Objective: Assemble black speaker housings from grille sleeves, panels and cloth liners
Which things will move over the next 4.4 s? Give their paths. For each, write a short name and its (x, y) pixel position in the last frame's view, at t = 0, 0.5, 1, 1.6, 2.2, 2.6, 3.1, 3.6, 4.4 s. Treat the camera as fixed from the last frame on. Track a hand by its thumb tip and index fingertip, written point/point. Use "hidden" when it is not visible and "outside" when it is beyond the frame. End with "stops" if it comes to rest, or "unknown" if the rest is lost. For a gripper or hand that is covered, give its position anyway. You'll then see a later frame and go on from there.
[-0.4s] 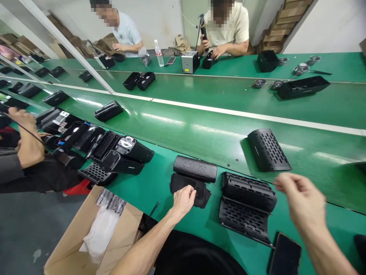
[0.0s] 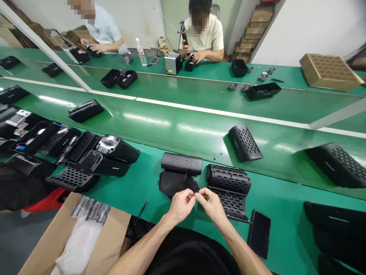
curved black grille panel: (230, 205) (230, 205) (230, 205) (230, 205) (227, 205) (225, 200) (221, 204) (218, 210) (214, 213)
black cloth liner: (184, 186) (184, 190) (193, 219) (226, 205) (226, 204) (224, 200) (219, 203) (216, 207) (213, 210)
left hand: (195, 196)/(194, 200) (175, 186)/(179, 182) (187, 187)/(199, 195) (212, 196)/(211, 196) (212, 193)/(206, 192) (209, 187)/(203, 186) (200, 187)/(197, 189) (196, 191)/(194, 188) (192, 196)/(191, 188)
right hand: (195, 192)/(198, 198) (188, 210)/(191, 212) (210, 214)/(209, 216) (242, 204)/(240, 202) (244, 201)/(244, 201) (241, 198)/(241, 198) (243, 202)/(243, 203) (243, 217)/(241, 206) (239, 222)/(238, 209)

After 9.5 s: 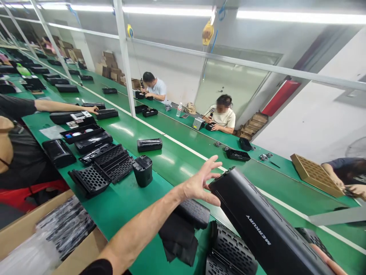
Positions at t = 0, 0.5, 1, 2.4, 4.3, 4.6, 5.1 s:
black speaker housing with grille: hidden (305, 252) (274, 241) outside outside outside (271, 220)
left hand: (223, 208)/(222, 160) (218, 214)/(233, 170) unknown

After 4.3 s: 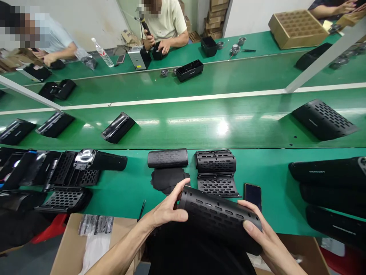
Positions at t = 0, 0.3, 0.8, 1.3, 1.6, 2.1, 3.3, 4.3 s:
black speaker housing with grille: (220, 218) (225, 209) (234, 124) (235, 130) stops
curved black grille panel: (217, 185) (217, 185) (217, 185) (217, 185) (217, 185) (217, 185) (212, 187) (195, 201)
black cloth liner: (168, 180) (168, 180) (168, 180) (174, 181) (172, 183) (171, 184) (212, 187) (194, 202)
left hand: (191, 217)/(191, 181) (195, 219)/(191, 177) (154, 186)/(156, 193) (172, 179)/(173, 182) (172, 180)/(173, 184) (175, 193)/(175, 199) (190, 179)/(189, 183) (165, 194)/(165, 187)
right hand: (246, 215)/(241, 200) (250, 233)/(244, 194) (241, 133)/(243, 126) unknown

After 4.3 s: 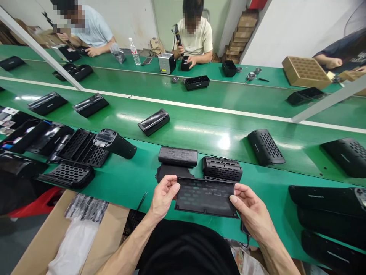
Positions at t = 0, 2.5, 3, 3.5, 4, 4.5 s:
black speaker housing with grille: hidden (206, 164) (212, 170) (218, 165) (220, 173) (212, 167)
left hand: (179, 184)/(177, 179) (164, 192)/(197, 160) (179, 196)/(211, 165) (186, 172)/(196, 150) (184, 174)/(188, 129) (186, 168)/(204, 168)

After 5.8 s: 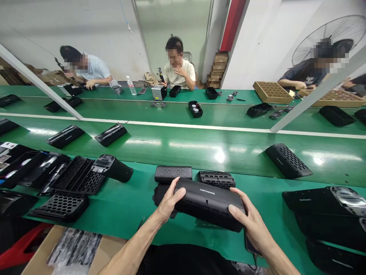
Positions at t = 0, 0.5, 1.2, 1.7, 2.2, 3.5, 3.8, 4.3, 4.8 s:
black speaker housing with grille: (208, 203) (209, 204) (218, 197) (228, 169) (236, 146) stops
curved black grille panel: (213, 210) (213, 210) (213, 210) (213, 210) (213, 210) (218, 207) (218, 206) (213, 207) (205, 209)
black cloth liner: (160, 196) (160, 196) (160, 196) (160, 196) (174, 194) (218, 205) (218, 205) (213, 205) (204, 208)
left hand: (182, 189)/(183, 177) (185, 187)/(186, 180) (193, 182)/(187, 163) (140, 181)/(139, 186) (162, 190)/(161, 195) (202, 199)/(199, 198) (203, 198)/(200, 200) (195, 194)/(192, 197) (186, 194)/(185, 196)
right hand: (233, 202)/(231, 188) (236, 200)/(233, 186) (238, 194)/(235, 180) unknown

